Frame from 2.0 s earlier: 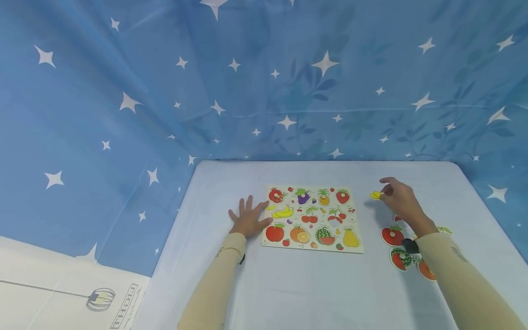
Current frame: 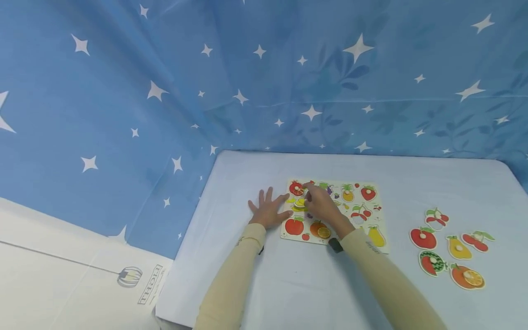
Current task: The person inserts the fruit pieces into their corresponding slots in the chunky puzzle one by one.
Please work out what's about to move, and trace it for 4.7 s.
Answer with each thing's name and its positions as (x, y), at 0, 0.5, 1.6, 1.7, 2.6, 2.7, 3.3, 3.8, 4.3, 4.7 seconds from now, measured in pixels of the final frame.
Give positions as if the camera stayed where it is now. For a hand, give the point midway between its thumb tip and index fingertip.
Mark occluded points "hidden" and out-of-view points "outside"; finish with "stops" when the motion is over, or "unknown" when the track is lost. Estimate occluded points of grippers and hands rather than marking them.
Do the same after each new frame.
right hand: (307, 195) (303, 199) (309, 197) (316, 197) (393, 198) (403, 200) (459, 211) (498, 223) (497, 228) (488, 231)

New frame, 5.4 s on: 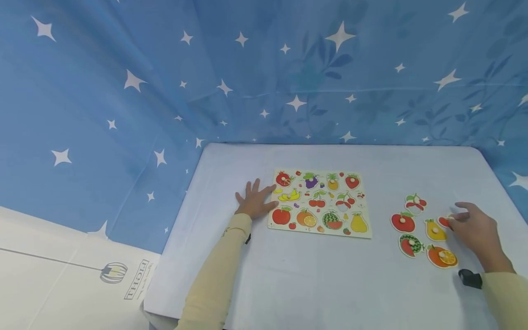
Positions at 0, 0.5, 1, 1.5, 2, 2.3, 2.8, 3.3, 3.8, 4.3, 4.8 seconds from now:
red cherry pair puzzle piece: (448, 221) (447, 218) (429, 209) (405, 199) (374, 196) (354, 197) (328, 197) (317, 199) stops
right hand: (462, 215) (462, 211) (442, 201) (413, 190) (380, 187) (360, 187) (333, 187) (320, 188) (317, 189) (316, 189) (334, 184)

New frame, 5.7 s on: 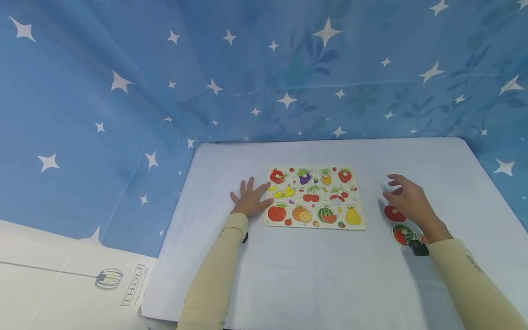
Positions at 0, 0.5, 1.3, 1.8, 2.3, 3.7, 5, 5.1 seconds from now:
red berry cluster puzzle piece with green leaves: (404, 193) (404, 193) (404, 192) (404, 193) (402, 190) (343, 193) (335, 193) (335, 193)
right hand: (390, 185) (411, 192) (411, 189) (412, 187) (413, 181) (352, 183) (339, 187) (340, 187)

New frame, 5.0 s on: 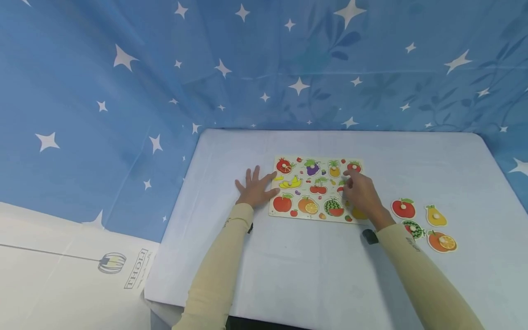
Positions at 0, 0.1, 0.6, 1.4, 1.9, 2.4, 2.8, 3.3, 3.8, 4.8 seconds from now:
red apple puzzle piece: (403, 208) (403, 208) (403, 208) (403, 208) (403, 208) (403, 208) (404, 205) (402, 201) (371, 196) (292, 200)
right hand: (348, 181) (349, 181) (362, 180) (407, 193) (411, 200) (408, 201) (412, 198) (410, 193) (377, 187) (294, 190)

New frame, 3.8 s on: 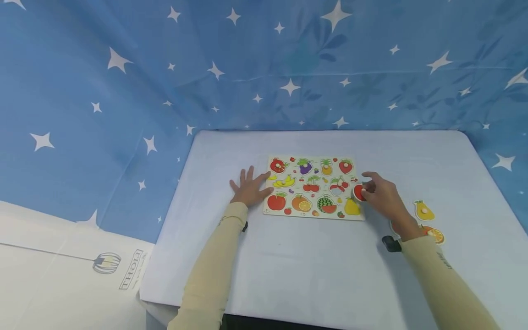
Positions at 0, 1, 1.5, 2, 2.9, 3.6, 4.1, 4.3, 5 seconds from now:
red apple puzzle piece: (361, 192) (286, 198) (274, 201) stops
right hand: (367, 184) (287, 189) (275, 192) (276, 192) (282, 186) (310, 188) (339, 191) (350, 195) (405, 206)

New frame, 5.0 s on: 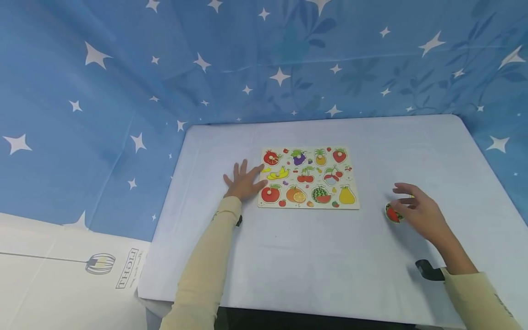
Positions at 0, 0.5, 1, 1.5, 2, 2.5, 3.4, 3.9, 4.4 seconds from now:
orange fruit puzzle piece: (423, 221) (423, 221) (423, 221) (423, 220) (415, 213) (374, 203) (310, 196) (294, 193) (293, 193)
right hand: (399, 194) (427, 208) (428, 212) (428, 213) (423, 204) (382, 194) (314, 187) (302, 185) (298, 186)

